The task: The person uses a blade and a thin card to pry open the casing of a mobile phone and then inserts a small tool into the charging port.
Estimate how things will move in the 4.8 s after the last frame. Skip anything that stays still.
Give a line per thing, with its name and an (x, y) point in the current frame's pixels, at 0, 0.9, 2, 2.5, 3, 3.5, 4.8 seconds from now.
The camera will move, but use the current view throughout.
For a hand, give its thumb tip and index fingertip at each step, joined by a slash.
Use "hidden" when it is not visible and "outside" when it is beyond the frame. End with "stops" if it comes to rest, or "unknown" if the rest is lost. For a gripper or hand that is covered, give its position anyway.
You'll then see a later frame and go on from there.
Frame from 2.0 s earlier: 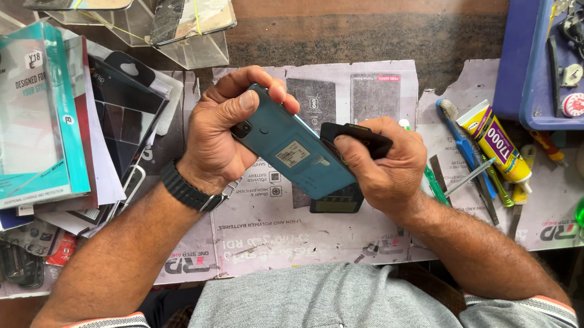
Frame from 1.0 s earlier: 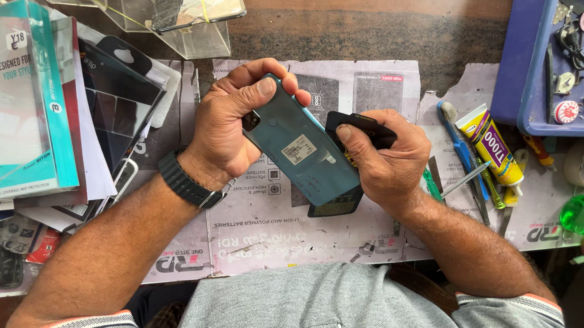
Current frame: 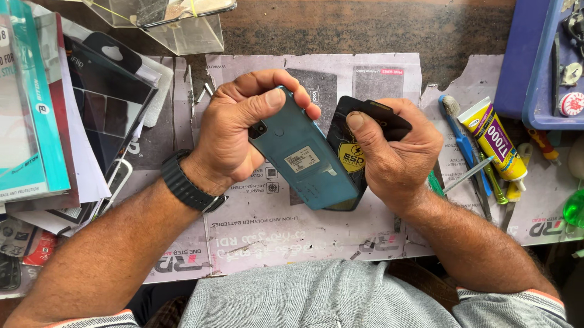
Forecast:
teal smartphone: (301, 150) (299, 150) (301, 159) (302, 162) (302, 167) (306, 171) (312, 173)
black MEIBO card with yellow print: (356, 153) (357, 153) (355, 149) (355, 148) (355, 149) (356, 144) (357, 140)
left hand: (279, 96)/(295, 88) (271, 91)/(287, 84) (285, 100)/(302, 93) (291, 104)/(309, 98) (297, 108)/(314, 104) (307, 115)/(324, 114) (306, 114)/(325, 110)
right hand: (355, 120)/(361, 116) (338, 137)/(339, 126) (336, 137)/(339, 119) (335, 135)/(335, 124) (335, 137)/(335, 121) (338, 133)/(340, 123) (339, 128)/(337, 112)

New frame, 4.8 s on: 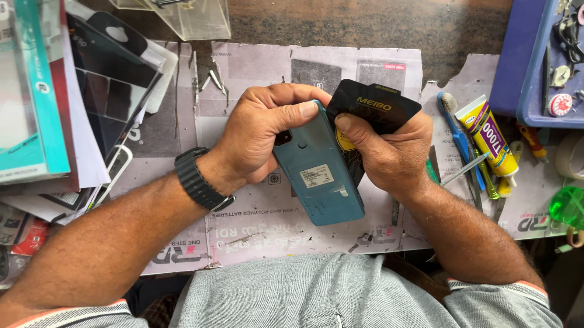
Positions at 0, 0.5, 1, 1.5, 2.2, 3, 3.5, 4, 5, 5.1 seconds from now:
teal smartphone: (317, 165) (311, 148) (334, 153) (345, 121) (332, 150) (303, 120) (291, 114) (296, 125) (344, 129) (335, 142)
black MEIBO card with yellow print: (361, 133) (367, 153) (422, 174) (433, 128) (408, 104) (365, 82) (351, 111) (355, 124) (364, 144) (361, 157)
left hand: (312, 106)/(330, 103) (291, 70)/(311, 63) (281, 61)/(308, 46) (291, 94)/(294, 54) (323, 175)/(344, 126) (298, 78)/(325, 79) (242, 24)/(326, 66) (255, 40)/(326, 79) (335, 190)/(346, 109) (340, 213)/(352, 113)
right hand: (343, 122)/(342, 105) (348, 134)/(344, 123) (433, 151)/(438, 127) (460, 109)/(463, 81) (424, 89)/(422, 86) (369, 103)/(369, 83) (348, 137)/(344, 102) (348, 147)/(341, 103) (391, 126)/(360, 135) (388, 135)/(353, 142)

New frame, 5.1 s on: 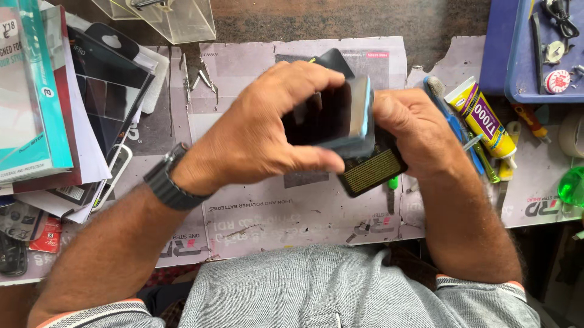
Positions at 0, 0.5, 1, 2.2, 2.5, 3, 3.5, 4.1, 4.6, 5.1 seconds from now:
teal smartphone: (330, 115) (325, 121) (317, 112) (326, 118) (322, 118) (307, 109) (288, 87) (286, 114) (289, 119) (302, 125)
black MEIBO card with yellow print: (359, 129) (363, 130) (359, 143) (361, 147) (363, 146) (361, 149) (355, 147) (377, 72) (381, 62) (349, 90)
left hand: (338, 177)/(341, 84) (325, 196)/(334, 73) (294, 169)/(300, 43) (307, 158)/(315, 60) (306, 157)/(308, 50) (292, 142)/(295, 40) (287, 126)/(294, 44) (258, 57)/(320, 80) (263, 64)/(319, 78) (284, 75)/(316, 93)
right hand: (380, 104)/(351, 118) (385, 125)/(356, 119) (367, 133)/(347, 135) (367, 140)/(343, 134) (369, 141)/(346, 138) (365, 142)/(344, 145) (372, 140)/(357, 149) (378, 99)/outside (383, 86)/(405, 8) (354, 107)/(356, 67)

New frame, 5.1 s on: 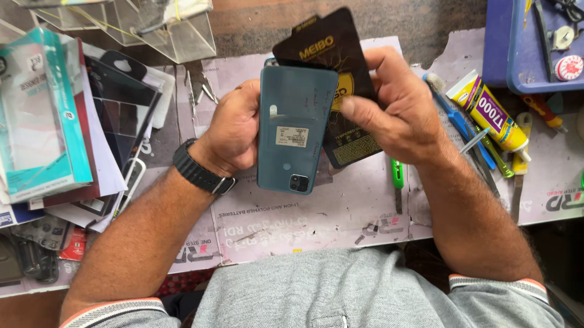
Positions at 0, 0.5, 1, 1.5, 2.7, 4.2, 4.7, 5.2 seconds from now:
teal smartphone: (296, 128) (292, 120) (289, 118) (287, 120) (290, 124) (274, 117) (279, 110) (267, 105)
black MEIBO card with yellow print: (338, 89) (332, 93) (333, 110) (331, 112) (334, 139) (327, 136) (329, 141) (329, 148)
left hand: (274, 81)/(308, 95) (268, 67)/(302, 81) (264, 71)/(292, 83) (266, 78)/(290, 91) (272, 87)/(296, 64) (249, 68)/(291, 81) (261, 67)/(287, 67) (241, 54)/(282, 70)
right hand: (344, 107)/(343, 66) (327, 106)/(330, 84) (326, 125)/(323, 110) (319, 133)/(320, 106) (319, 153)/(308, 129) (312, 155)/(309, 132) (314, 157)/(313, 138) (313, 163)/(313, 141)

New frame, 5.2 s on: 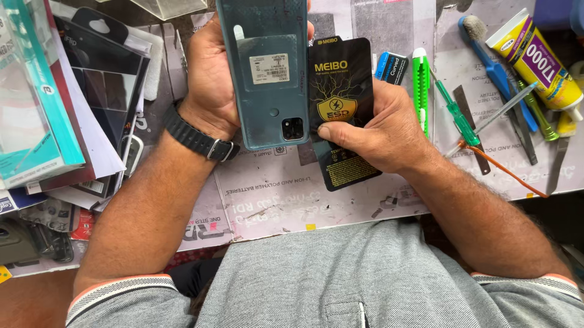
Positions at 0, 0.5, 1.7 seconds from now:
teal smartphone: (267, 62) (269, 62) (285, 73)
black MEIBO card with yellow print: (342, 112) (345, 114) (354, 131)
left hand: outside/(284, 15) outside/(289, 12) (264, 17)/(299, 26)

